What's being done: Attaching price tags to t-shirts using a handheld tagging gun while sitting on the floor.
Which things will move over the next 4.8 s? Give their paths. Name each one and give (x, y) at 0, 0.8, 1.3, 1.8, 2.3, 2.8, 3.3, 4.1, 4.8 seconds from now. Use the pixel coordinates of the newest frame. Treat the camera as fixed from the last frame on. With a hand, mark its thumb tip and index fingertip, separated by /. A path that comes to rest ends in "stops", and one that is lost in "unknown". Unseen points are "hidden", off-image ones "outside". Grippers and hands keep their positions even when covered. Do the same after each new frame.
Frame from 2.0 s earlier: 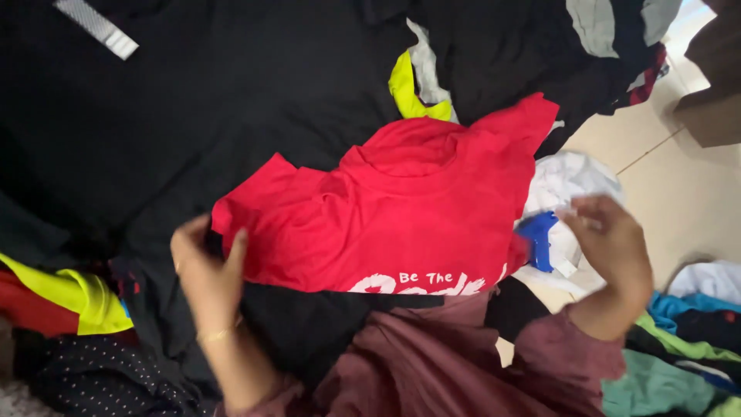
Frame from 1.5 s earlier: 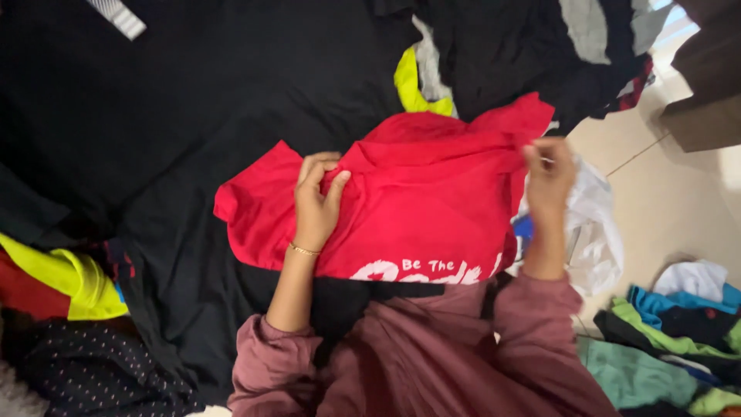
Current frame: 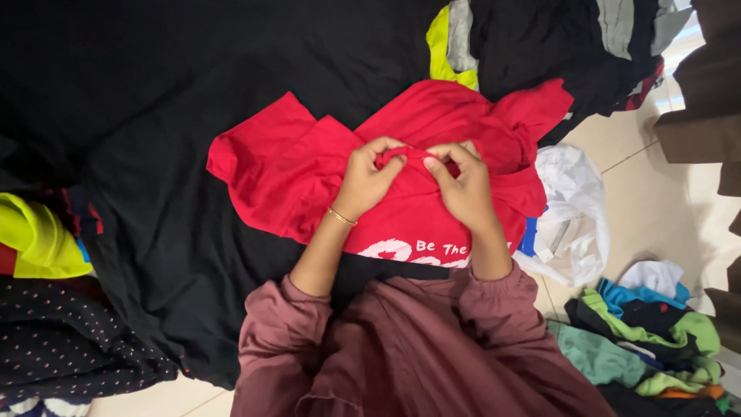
right hand: (425, 161)/(427, 155) (420, 163)/(425, 159) (423, 160)/(426, 152) (425, 157)/(425, 156) (433, 153)/(428, 154) (424, 159)/(426, 150) (419, 165)/(433, 164) (420, 162)/(436, 168) (420, 162)/(439, 172)

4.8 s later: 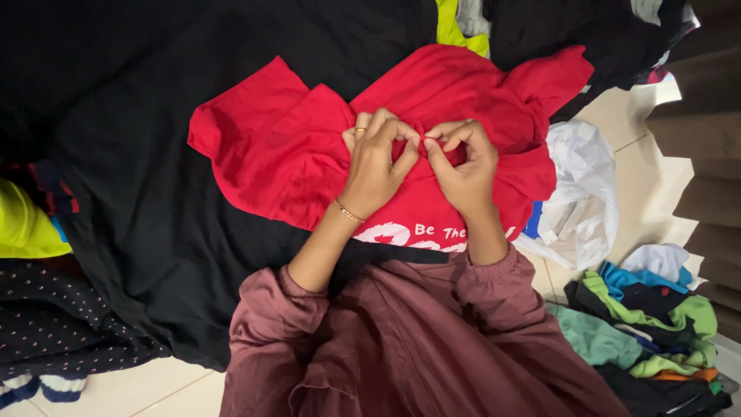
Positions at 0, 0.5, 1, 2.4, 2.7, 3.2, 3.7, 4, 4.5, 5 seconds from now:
red t-shirt with white lettering: (391, 148) (401, 146) (405, 144) (406, 144) (405, 145) (404, 146) (405, 144) stops

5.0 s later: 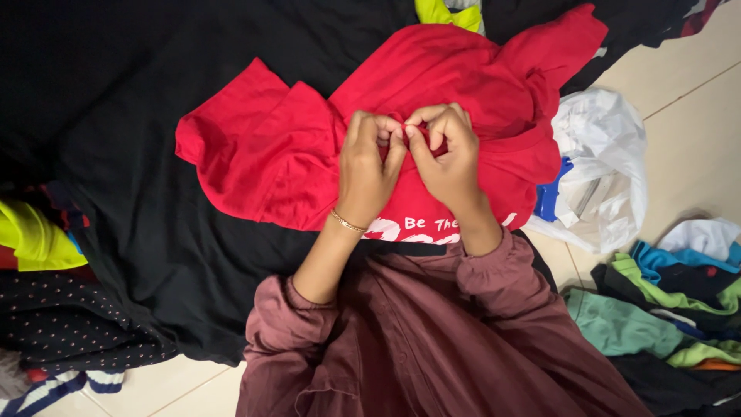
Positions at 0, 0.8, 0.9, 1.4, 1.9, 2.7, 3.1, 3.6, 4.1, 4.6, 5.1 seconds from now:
left hand: (402, 131)/(399, 129) (417, 144)/(408, 133) (413, 152)/(407, 145) (416, 227)/(427, 225) (416, 210)/(420, 194) (422, 205)/(422, 206) (420, 199)/(421, 199) (420, 208)/(418, 203) (416, 193)/(405, 188) (406, 197)/(406, 194) (407, 221)/(413, 219)
right hand: (407, 123)/(432, 147) (423, 129)/(439, 168) (423, 139)/(440, 165) (434, 191)/(435, 204) (432, 201)/(437, 200) (421, 202)/(426, 195) (431, 183)/(423, 189) (437, 200)/(429, 192) (423, 181)/(422, 170) (421, 196)/(421, 181) (429, 216)/(429, 209)

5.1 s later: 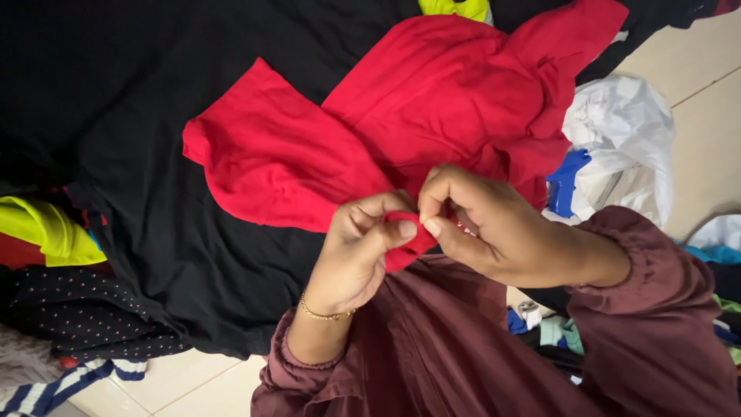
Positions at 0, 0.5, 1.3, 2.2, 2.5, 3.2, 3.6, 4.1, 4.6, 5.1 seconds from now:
left hand: (409, 230)/(414, 228) (427, 268)/(433, 268) (432, 253)/(441, 253) (429, 251)/(431, 250) (425, 248)/(429, 247) (424, 236)/(423, 230) (423, 232)/(414, 221) (423, 231)/(411, 219) (421, 232)/(413, 221) (420, 238)/(419, 231)
right hand: (431, 226)/(430, 220) (452, 269)/(447, 256) (456, 257)/(453, 247) (436, 244)/(441, 237) (436, 240)/(438, 233) (439, 240)/(441, 222) (433, 237)/(434, 217) (425, 240)/(428, 223) (433, 237)/(433, 220) (438, 245)/(433, 228)

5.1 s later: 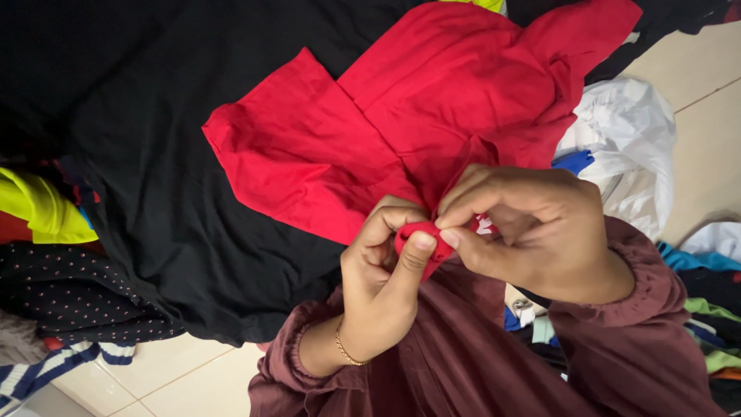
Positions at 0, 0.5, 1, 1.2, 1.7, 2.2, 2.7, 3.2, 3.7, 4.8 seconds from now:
red t-shirt with white lettering: (415, 130) (409, 128) (400, 132) (400, 132) (403, 132) (402, 131) (406, 131) (440, 141) (447, 140) (422, 141)
left hand: (431, 238)/(430, 230) (432, 233)/(422, 222) (415, 216)/(406, 209) (416, 218)/(405, 212) (422, 231)/(412, 222) (419, 230)/(412, 217) (418, 224)/(409, 213) (331, 174)/(334, 169) (395, 107)/(395, 98) (410, 147)/(408, 94)
right hand: (450, 247)/(448, 229) (437, 233)/(442, 220) (430, 213)/(427, 200) (432, 216)/(427, 207) (437, 232)/(427, 222) (433, 227)/(426, 214) (434, 221)/(432, 213) (488, 181)/(499, 131) (582, 118)/(603, 109) (503, 150)/(557, 135)

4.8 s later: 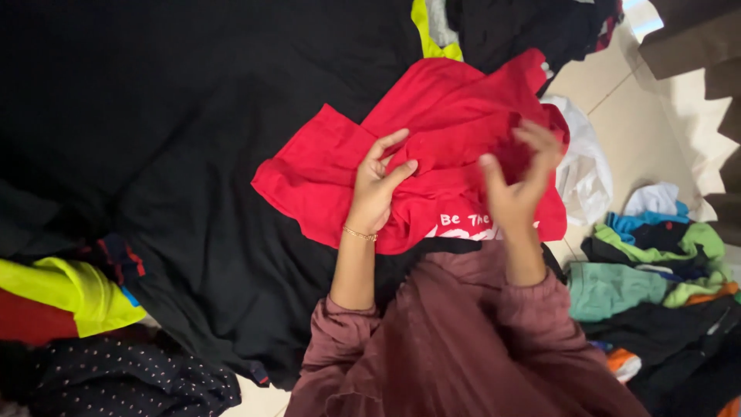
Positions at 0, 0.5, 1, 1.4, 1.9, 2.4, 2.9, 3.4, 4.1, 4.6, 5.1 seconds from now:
red t-shirt with white lettering: (423, 160) (410, 158) (395, 160) (395, 159) (393, 161) (396, 160) (403, 155) (406, 157) (424, 154) (438, 151) (441, 148)
left hand: (416, 166)/(405, 131) (417, 169)/(418, 152) (412, 188)/(398, 142) (412, 175)/(390, 135) (416, 175)/(392, 140) (413, 175)/(400, 153) (403, 175)/(399, 158) (401, 184)/(403, 175) (400, 168)/(399, 167) (388, 165)/(386, 169) (392, 163)/(390, 167)
right hand: (482, 150)/(515, 130) (435, 170)/(439, 171) (428, 146)/(434, 129) (421, 178)/(425, 161) (421, 171)/(424, 165) (460, 147)/(468, 152) (419, 182)/(422, 179) (411, 186)/(413, 182) (581, 163)/(579, 167) (590, 167)/(612, 163) (585, 184)/(607, 178)

